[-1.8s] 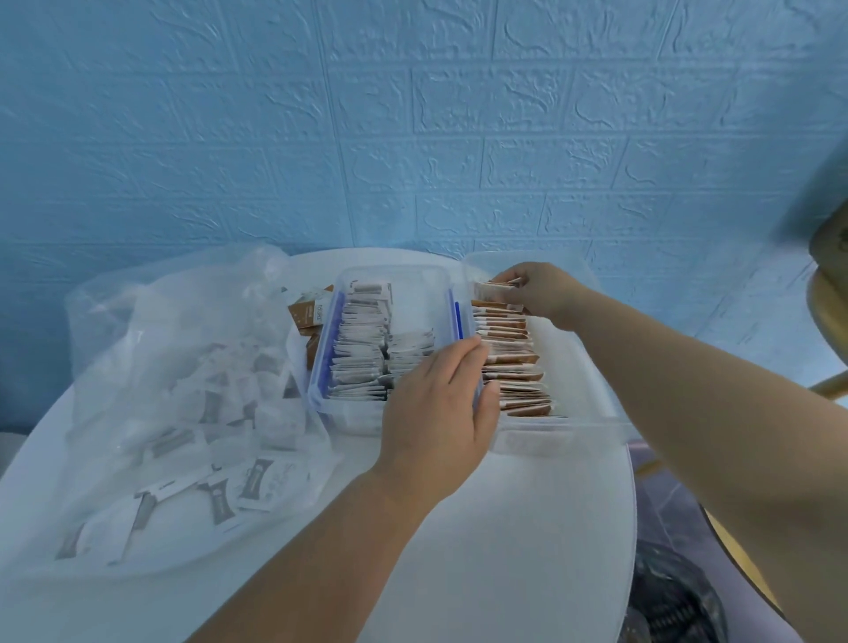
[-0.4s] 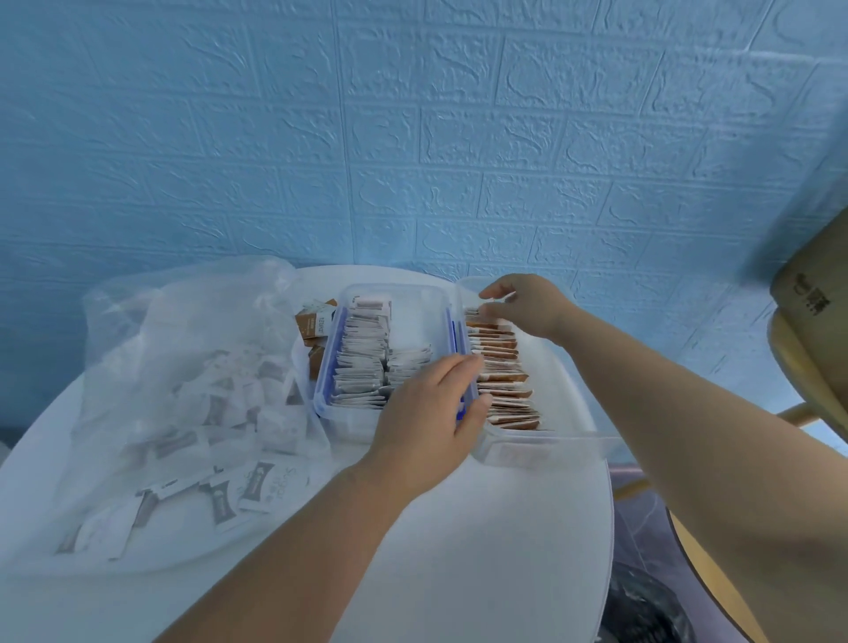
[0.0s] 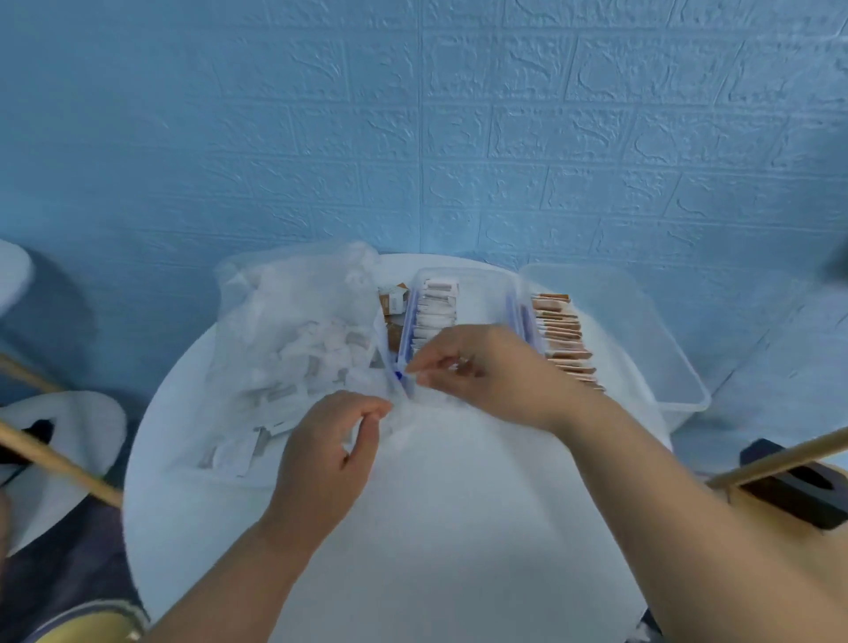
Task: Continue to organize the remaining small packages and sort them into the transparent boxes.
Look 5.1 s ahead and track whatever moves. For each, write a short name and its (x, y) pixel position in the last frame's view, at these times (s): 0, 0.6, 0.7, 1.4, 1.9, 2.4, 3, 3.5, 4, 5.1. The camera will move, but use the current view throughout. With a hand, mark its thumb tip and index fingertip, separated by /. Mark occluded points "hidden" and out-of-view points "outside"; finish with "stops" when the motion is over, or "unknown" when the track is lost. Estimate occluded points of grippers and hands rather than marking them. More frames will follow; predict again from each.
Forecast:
stack of white sachets: hidden (306, 449) (307, 450) (294, 448) (288, 438) (286, 435) (287, 435) (364, 424) (435, 446) (419, 455)
left hand: (370, 410)/(389, 410) (291, 470)/(309, 450) (272, 459)/(292, 446) (271, 469)/(259, 423) (249, 441)/(240, 438) (277, 440)/(259, 430) (273, 438)/(256, 425) (341, 425)/(332, 405) (432, 455)/(420, 424) (422, 467)/(413, 420)
right hand: (418, 379)/(407, 372) (327, 454)/(327, 433) (337, 442)/(323, 424) (319, 466)/(319, 418) (339, 429)/(335, 418) (333, 425)/(339, 419) (338, 431)/(333, 418) (401, 408)/(398, 407) (446, 434)/(454, 430) (428, 470)/(416, 415)

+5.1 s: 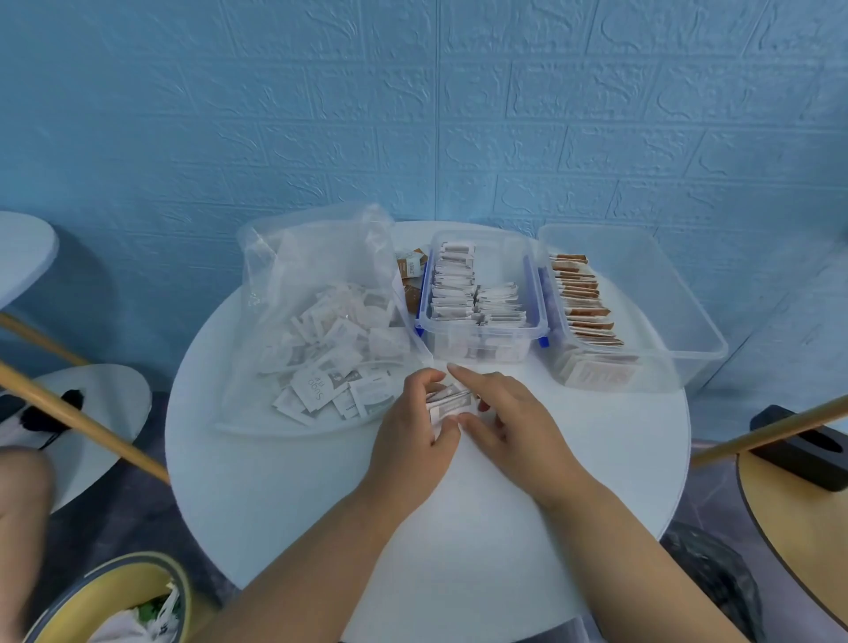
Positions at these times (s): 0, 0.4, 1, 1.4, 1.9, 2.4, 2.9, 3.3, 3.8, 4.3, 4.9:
stack of white sachets: (449, 400) (452, 402) (449, 396) (468, 370) (490, 276) (500, 264) (497, 279) (498, 286) (496, 283) stops
left hand: (452, 412)/(442, 369) (453, 416)/(446, 372) (441, 399)/(426, 355) (457, 376)/(452, 350) (477, 278)/(468, 251) (461, 302)/(430, 281) (459, 305)/(427, 281) (457, 306)/(425, 281) (394, 338)/(404, 338) (315, 384)/(318, 363) (319, 395)/(308, 376)
right hand: (458, 414)/(446, 362) (454, 412)/(450, 363) (460, 407)/(450, 360) (471, 378)/(461, 356) (487, 273)/(473, 260) (507, 254)/(500, 247) (492, 273)/(492, 262) (486, 272)/(486, 277) (448, 280)/(438, 279) (372, 391)/(350, 361) (368, 393)/(360, 342)

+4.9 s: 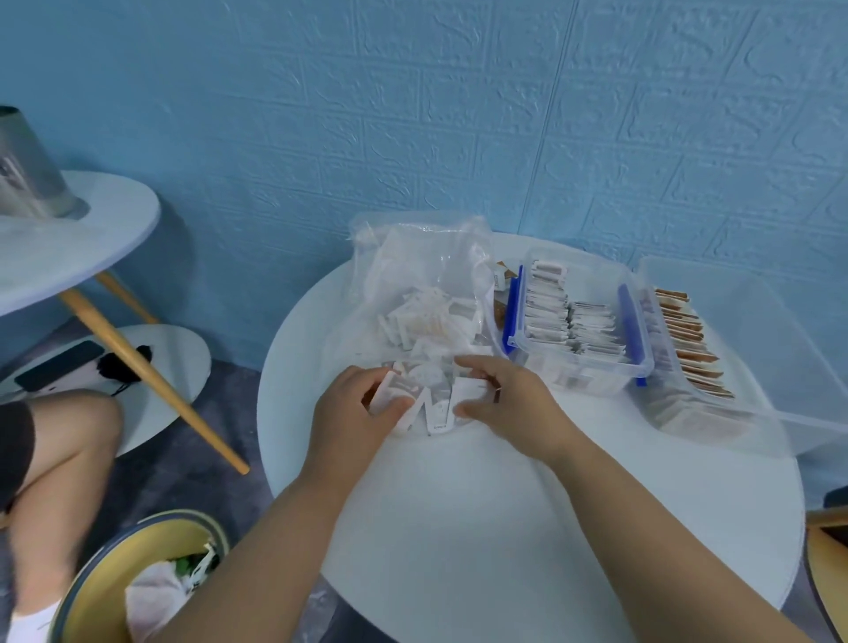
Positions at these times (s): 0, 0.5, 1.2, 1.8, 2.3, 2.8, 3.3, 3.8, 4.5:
stack of white sachets: (431, 398) (445, 389) (446, 406) (465, 394) (550, 431) (547, 438) (542, 437) (599, 344) (598, 283)
left hand: (407, 397)/(397, 377) (409, 406)/(399, 386) (413, 409)/(410, 404) (439, 388)/(458, 363) (547, 446)/(551, 398) (542, 440)/(533, 384) (527, 443)/(527, 409) (586, 346)/(583, 322) (588, 331)/(535, 286)
right hand: (455, 403)/(451, 350) (474, 370)/(485, 365) (459, 395)/(463, 388) (471, 397)/(482, 372) (544, 435)/(540, 407) (551, 445)/(550, 403) (553, 446)/(544, 419) (594, 349)/(586, 333) (606, 275)/(599, 270)

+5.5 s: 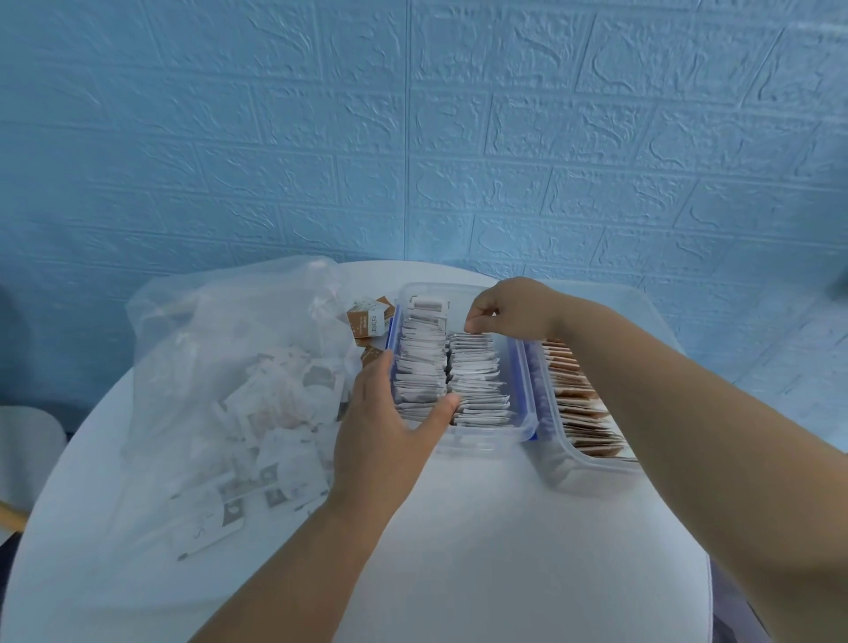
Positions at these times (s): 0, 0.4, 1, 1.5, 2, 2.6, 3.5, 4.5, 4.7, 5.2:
stack of white sachets: hidden hidden (269, 488) (258, 514) (282, 510) (275, 516) (208, 502) (248, 508) (235, 505) (411, 509)
left hand: (452, 393)/(397, 337) (364, 445)/(375, 427) (237, 506)/(231, 449) (201, 532)/(224, 477) (260, 527)/(260, 470) (252, 545)/(248, 484) (192, 506)/(182, 491) (212, 510)/(210, 484) (189, 515)/(187, 483) (384, 504)/(395, 469)
right hand: (463, 322)/(468, 325) (456, 291)/(448, 293) (295, 512)/(285, 448) (304, 504)/(291, 462) (303, 515)/(304, 455) (300, 539)/(301, 460) (255, 505)/(255, 471) (269, 549)/(292, 493) (294, 508)/(282, 477) (432, 530)/(417, 511)

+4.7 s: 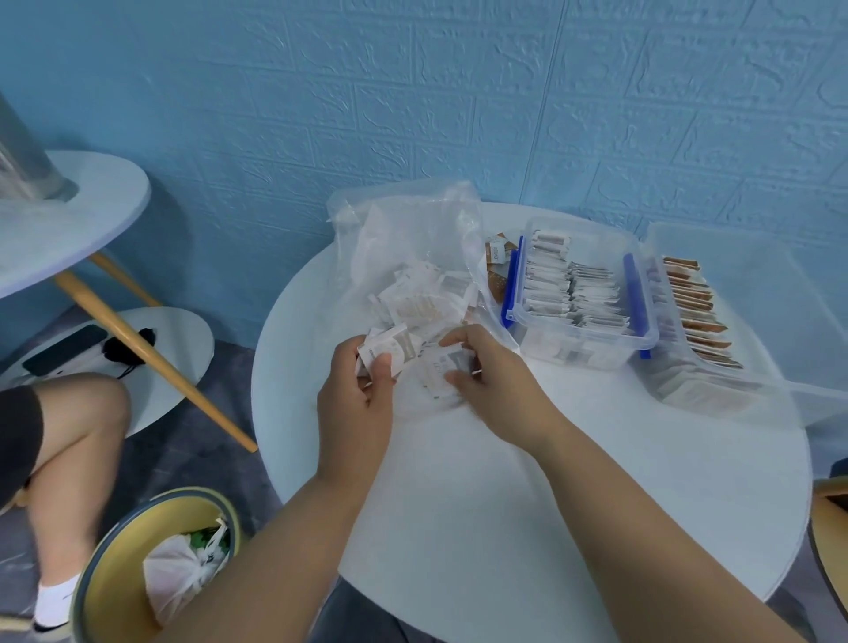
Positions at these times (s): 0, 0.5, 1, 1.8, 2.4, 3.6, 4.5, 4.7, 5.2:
stack of white sachets: (408, 357) (545, 381) (565, 399) (555, 400) (551, 401) (616, 220) (591, 257) stops
left hand: (387, 351)/(377, 335) (524, 373)/(533, 351) (573, 412)/(565, 380) (543, 405)/(543, 366) (549, 405)/(538, 366) (557, 281)/(528, 263) (540, 288)/(521, 260) (539, 287)/(525, 259) (455, 253)/(440, 229)
right hand: (447, 370)/(441, 344) (560, 401)/(555, 378) (562, 408)/(578, 362) (547, 410)/(571, 350) (562, 412)/(550, 370) (617, 230)/(610, 210) (582, 253)/(581, 245) (583, 241)/(582, 248) (535, 207)/(528, 201)

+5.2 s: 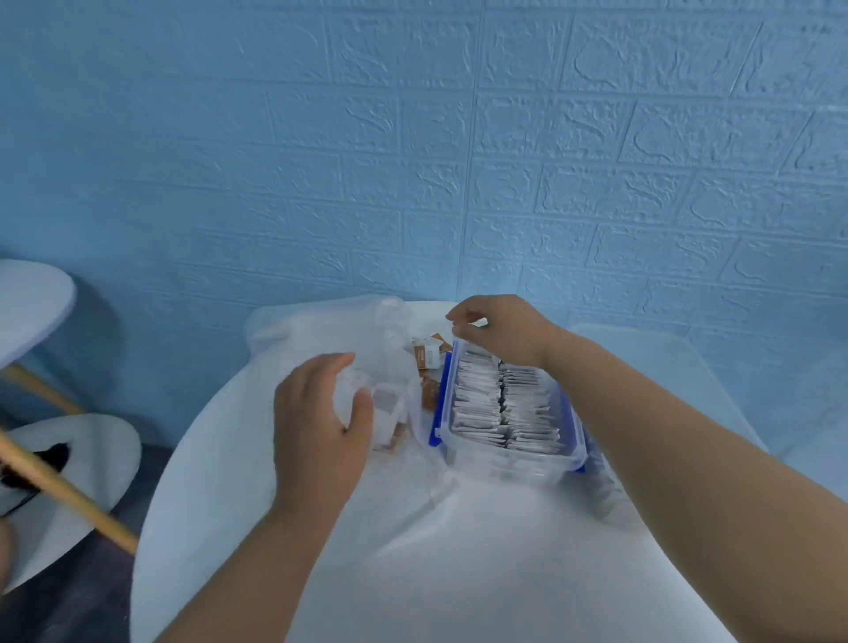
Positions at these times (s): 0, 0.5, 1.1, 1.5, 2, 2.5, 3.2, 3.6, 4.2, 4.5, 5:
translucent plastic bag: (347, 411) (319, 424) (331, 414) (334, 418) (317, 432) stops
stack of white sachets: hidden hidden hidden hidden (334, 531) (350, 528) (369, 513) (459, 550) (464, 580) (460, 592) (461, 586)
left hand: (363, 385)/(352, 355) (261, 375)/(270, 379) (302, 368)/(306, 371) (287, 370)/(290, 375) (290, 524)/(300, 514) (329, 558)/(326, 528) (303, 481)/(314, 480) (437, 542)/(451, 523) (472, 581)/(467, 538) (465, 582)/(464, 554) (460, 585)/(458, 538)
right hand: (452, 323)/(447, 314) (361, 329)/(368, 353) (381, 336)/(386, 361) (394, 385)/(423, 398) (370, 455)/(358, 454) (383, 542)/(370, 511) (430, 486)/(416, 489) (480, 530)/(473, 529) (480, 595)/(483, 514) (483, 590)/(469, 538) (470, 599)/(452, 538)

